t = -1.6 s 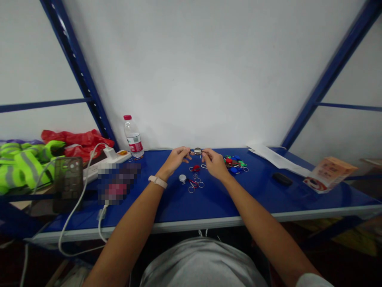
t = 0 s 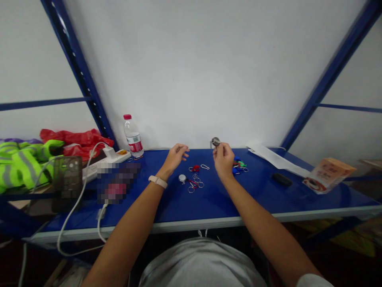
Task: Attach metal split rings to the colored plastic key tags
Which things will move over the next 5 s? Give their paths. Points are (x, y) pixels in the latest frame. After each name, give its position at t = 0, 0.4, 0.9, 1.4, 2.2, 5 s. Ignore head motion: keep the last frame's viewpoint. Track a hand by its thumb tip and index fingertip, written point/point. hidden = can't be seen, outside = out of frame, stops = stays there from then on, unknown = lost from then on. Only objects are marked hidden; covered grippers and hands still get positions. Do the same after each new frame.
black and silver key reel with clip: (215, 142) (214, 143) (210, 144) (227, 145) (234, 158) (234, 157)
black round key reel: (187, 181) (187, 181) (187, 181) (187, 181) (187, 181) (185, 167)
left hand: (187, 148)/(188, 149) (188, 150)/(189, 150) (190, 152)/(191, 152) (190, 153)/(191, 153) (189, 153)/(190, 153) (187, 172)/(189, 167)
right hand: (218, 146)/(213, 149) (214, 147)/(212, 151) (211, 148)/(209, 147) (229, 149)/(228, 148) (238, 156)/(240, 159) (250, 84)/(247, 82)

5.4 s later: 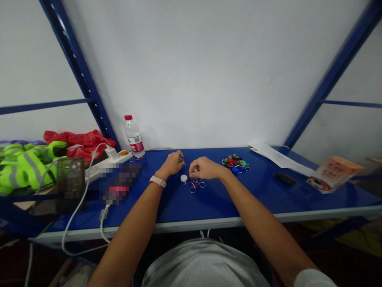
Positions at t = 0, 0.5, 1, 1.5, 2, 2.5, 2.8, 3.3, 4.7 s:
black round key reel: (180, 159) (182, 160) (181, 159) (182, 159) (184, 159) (188, 161) stops
left hand: (183, 163)/(185, 158) (183, 162)/(185, 158) (183, 162)/(185, 157) (183, 162)/(185, 157) (186, 162)/(189, 156) (188, 165)/(192, 160) stops
right hand: (194, 176)/(192, 176) (184, 179)/(186, 176) (183, 180)/(184, 179) (186, 177)/(186, 176) (199, 167)/(199, 168) (202, 163)/(202, 164) (202, 163)/(201, 164) stops

